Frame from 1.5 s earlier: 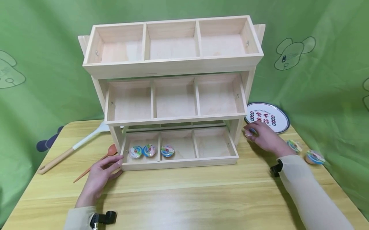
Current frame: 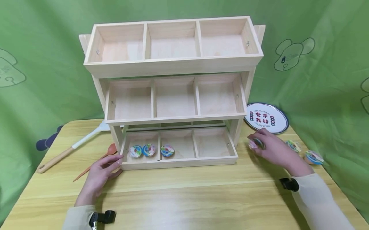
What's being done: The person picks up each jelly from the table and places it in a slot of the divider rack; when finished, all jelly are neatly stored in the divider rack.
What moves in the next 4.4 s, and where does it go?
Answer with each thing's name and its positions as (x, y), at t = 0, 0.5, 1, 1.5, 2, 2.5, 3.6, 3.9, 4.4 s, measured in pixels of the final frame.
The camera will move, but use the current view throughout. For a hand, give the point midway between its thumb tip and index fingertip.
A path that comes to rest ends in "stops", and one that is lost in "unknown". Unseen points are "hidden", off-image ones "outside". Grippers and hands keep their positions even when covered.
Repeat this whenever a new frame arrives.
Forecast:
jelly cup with pink and blue lid: (255, 144) (255, 146) (247, 146) (233, 147) (217, 143) (200, 141) (184, 148) stops
right hand: (258, 143) (257, 144) (248, 145) (236, 145) (219, 144) (203, 143) (189, 149) stops

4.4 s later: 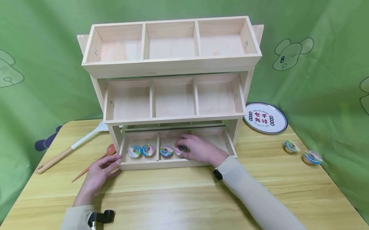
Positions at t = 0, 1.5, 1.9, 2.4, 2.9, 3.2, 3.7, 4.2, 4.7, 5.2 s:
orange jelly cup with colorful lid: (291, 147) (291, 147) (291, 147) (291, 147) (291, 146) (290, 145) (287, 144) (281, 145) (273, 146) (264, 147)
right hand: (186, 151) (237, 147) (259, 145) (285, 139) (291, 144) (292, 142) (289, 142) (282, 144) (274, 145) (266, 147)

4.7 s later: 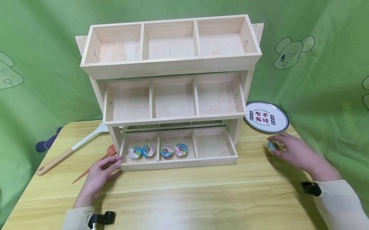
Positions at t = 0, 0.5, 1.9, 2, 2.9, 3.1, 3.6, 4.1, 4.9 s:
orange jelly cup with colorful lid: (274, 146) (265, 147) (227, 146) (221, 145) (202, 139) stops
right hand: (275, 145) (267, 146) (229, 145) (225, 146) (206, 139) (205, 139) (206, 140) (208, 141) (228, 145)

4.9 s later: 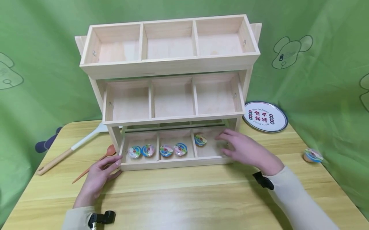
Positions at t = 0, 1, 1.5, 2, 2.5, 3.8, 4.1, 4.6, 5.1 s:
jelly cup with blue-rimmed lid: (313, 156) (313, 156) (313, 156) (313, 156) (311, 156) (286, 158) (277, 158) (265, 156) (254, 153)
right hand: (227, 145) (261, 144) (283, 146) (305, 151) (308, 152) (286, 155) (278, 155) (266, 153) (254, 151)

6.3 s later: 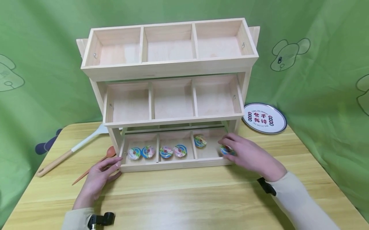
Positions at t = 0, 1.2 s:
jelly cup with blue-rimmed lid: (227, 151) (217, 148)
right hand: (229, 149) (221, 148)

